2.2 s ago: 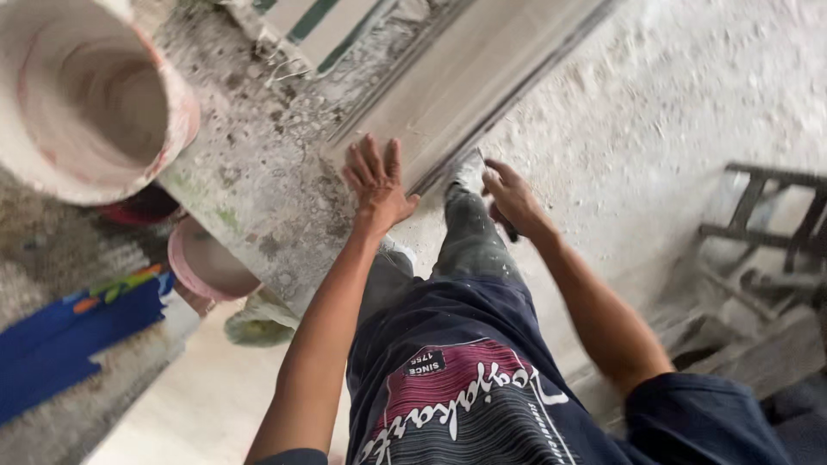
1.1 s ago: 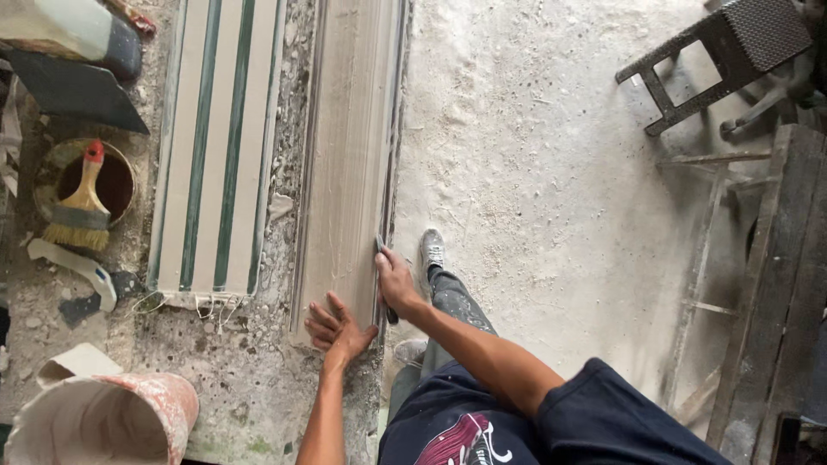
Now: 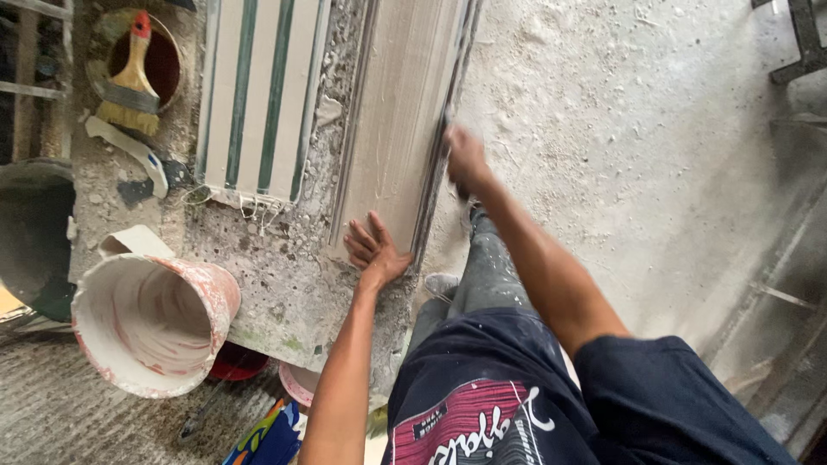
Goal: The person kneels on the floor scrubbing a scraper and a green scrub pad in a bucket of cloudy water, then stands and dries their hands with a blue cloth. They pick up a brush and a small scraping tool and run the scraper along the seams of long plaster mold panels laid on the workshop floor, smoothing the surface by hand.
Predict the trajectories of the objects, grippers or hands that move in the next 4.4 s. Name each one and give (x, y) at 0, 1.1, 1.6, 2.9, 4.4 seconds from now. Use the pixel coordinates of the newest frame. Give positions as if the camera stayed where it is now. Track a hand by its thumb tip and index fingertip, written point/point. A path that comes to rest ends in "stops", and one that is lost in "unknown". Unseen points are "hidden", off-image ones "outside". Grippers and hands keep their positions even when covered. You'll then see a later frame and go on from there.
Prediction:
small black-handled scraper: (455, 161) (458, 160) (478, 97) (476, 42) (490, 27)
left hand: (424, 240)/(368, 182) (429, 64)/(381, 22) (435, 73)/(395, 30) (440, 20)/outside outside
right hand: (441, 116)/(437, 130) (445, 123)/(445, 118) (469, 58)/(468, 57) (479, 10)/(479, 12) outside

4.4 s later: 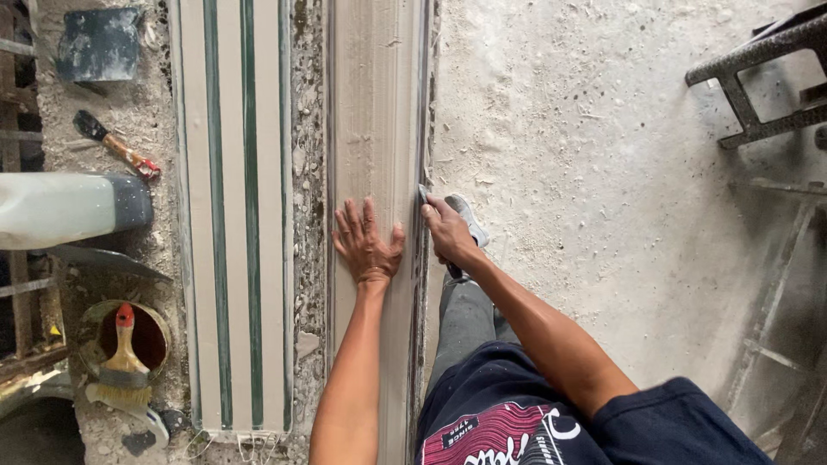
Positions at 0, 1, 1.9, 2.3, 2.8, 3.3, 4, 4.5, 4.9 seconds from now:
small black-handled scraper: (439, 232) (442, 181) (450, 89) outside outside outside outside outside outside
left hand: (403, 211)/(363, 176) (404, 215)/(365, 184) (400, 242)/(369, 212) (399, 232)/(364, 198) (389, 116)/(346, 86) outside outside outside outside
right hand: (424, 197)/(425, 188) (422, 146)/(424, 143) (440, 56)/(440, 55) outside outside outside outside outside outside

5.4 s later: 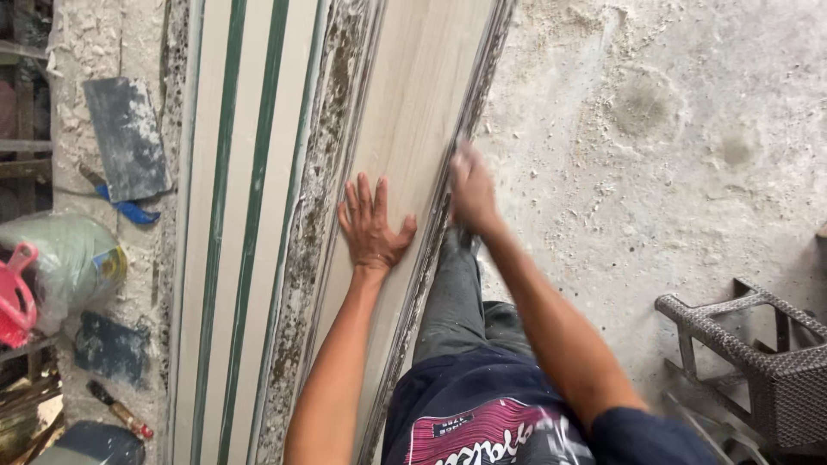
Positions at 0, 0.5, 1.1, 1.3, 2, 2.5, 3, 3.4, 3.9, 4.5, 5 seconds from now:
small black-handled scraper: (460, 191) (513, 57) (520, 16) (519, 37) outside outside outside outside outside outside outside
left hand: (415, 212)/(382, 171) (412, 221)/(380, 182) (419, 185)/(383, 136) (447, 72)/(407, 6) outside outside outside outside outside outside outside
right hand: (450, 133)/(457, 120) outside/(499, 4) outside outside outside outside outside outside outside outside outside

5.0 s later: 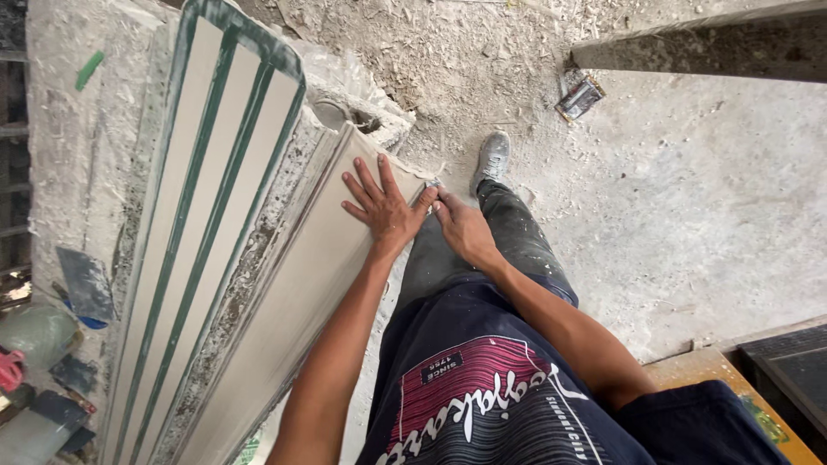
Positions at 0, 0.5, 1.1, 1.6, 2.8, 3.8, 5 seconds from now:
small black-handled scraper: (441, 199) (437, 198) (438, 191) (457, 185) (434, 176) (380, 134) (471, 168)
left hand: (437, 194)/(379, 157) (435, 194)/(381, 154) (436, 188)/(382, 146) (435, 192)/(362, 143) (427, 198)/(368, 148) (419, 203)/(361, 150) (410, 211)/(355, 156)
right hand: (435, 203)/(438, 189) (431, 205)/(435, 186) (428, 201)/(436, 177) (451, 186)/(455, 167) (423, 176)/(419, 163) (382, 144)/(378, 135) (452, 160)/(446, 161)

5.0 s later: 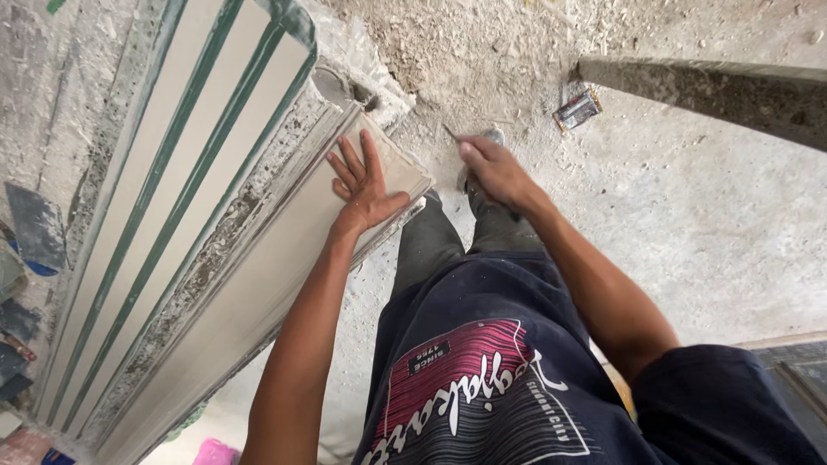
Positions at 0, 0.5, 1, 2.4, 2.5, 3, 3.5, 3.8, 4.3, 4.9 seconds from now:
small black-handled scraper: (478, 165) (454, 176) (402, 139) outside outside outside (373, 7) (252, 155) (303, 55) (275, 117)
left hand: (408, 199)/(359, 133) (403, 195)/(354, 130) (409, 188)/(357, 126) (320, 189)/(293, 179) (321, 192)/(293, 182) (322, 188)/(295, 179) (267, 244)/(250, 270) (262, 245)/(243, 274) (254, 241)/(238, 267) (252, 241)/(236, 265)
right hand: (461, 154)/(453, 154) (434, 178)/(432, 161) (390, 143)/(392, 129) outside outside (439, 1)/outside (373, 51)/(358, 66) (262, 178)/(252, 194) (315, 87)/(287, 105) (272, 126)/(268, 102)

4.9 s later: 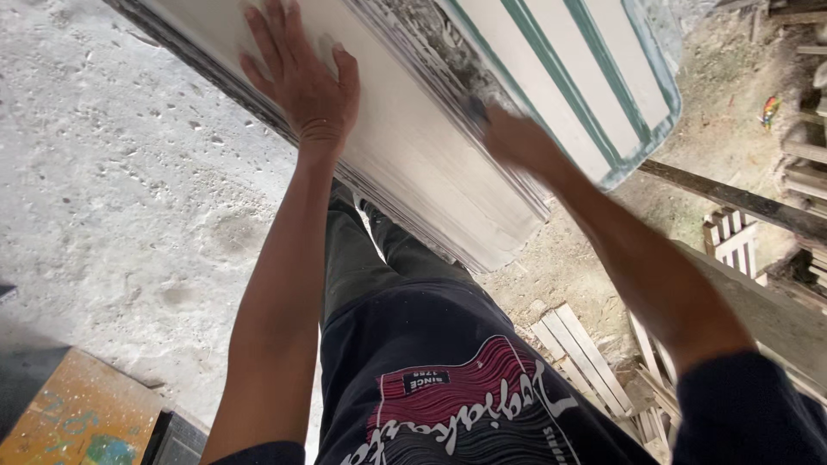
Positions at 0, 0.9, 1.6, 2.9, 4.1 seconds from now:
small black-handled scraper: (494, 127) (577, 209) (480, 99) (450, 46) (456, 34)
right hand: (494, 133)/(501, 113) (573, 226)/(570, 200) (482, 130)/(476, 102) (441, 54)/(422, 18) (420, 33)/(389, 6)

